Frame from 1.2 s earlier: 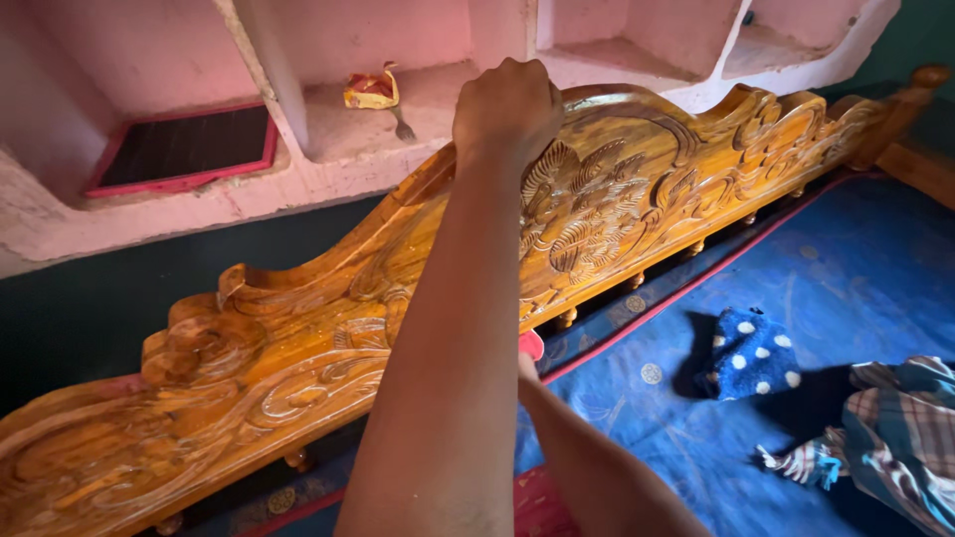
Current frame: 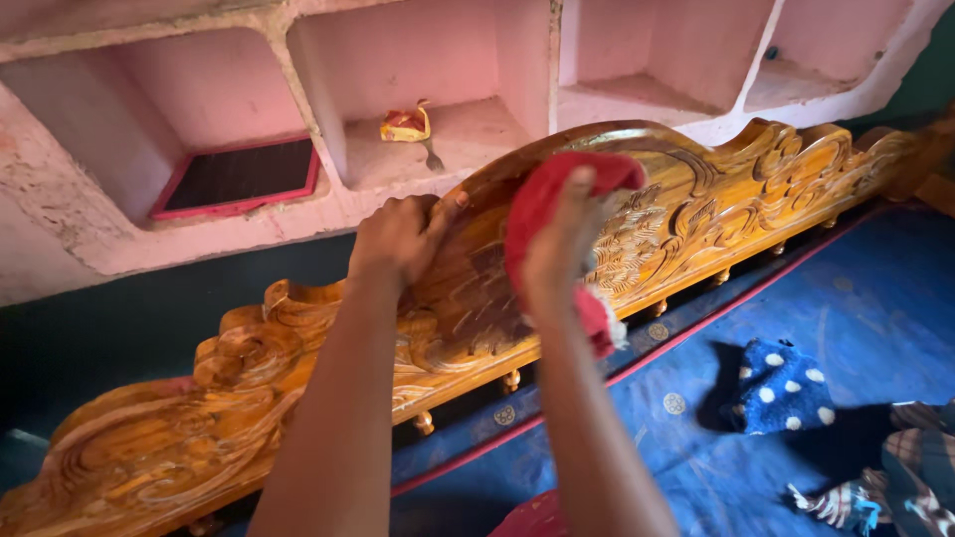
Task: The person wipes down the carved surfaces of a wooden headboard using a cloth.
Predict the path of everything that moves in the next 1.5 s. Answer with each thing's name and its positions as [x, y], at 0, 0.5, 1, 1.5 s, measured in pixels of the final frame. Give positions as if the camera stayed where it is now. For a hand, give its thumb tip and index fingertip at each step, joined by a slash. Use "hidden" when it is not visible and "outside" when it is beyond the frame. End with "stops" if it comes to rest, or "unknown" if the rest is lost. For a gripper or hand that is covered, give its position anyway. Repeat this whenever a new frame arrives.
red cloth: [564, 231] [586, 274] [512, 322] [592, 328]
left hand: [461, 205]/[427, 227] [440, 192]/[418, 219] stops
right hand: [587, 181]/[601, 178] [575, 246]/[597, 237] [495, 291]/[501, 292] [628, 286]/[611, 291]

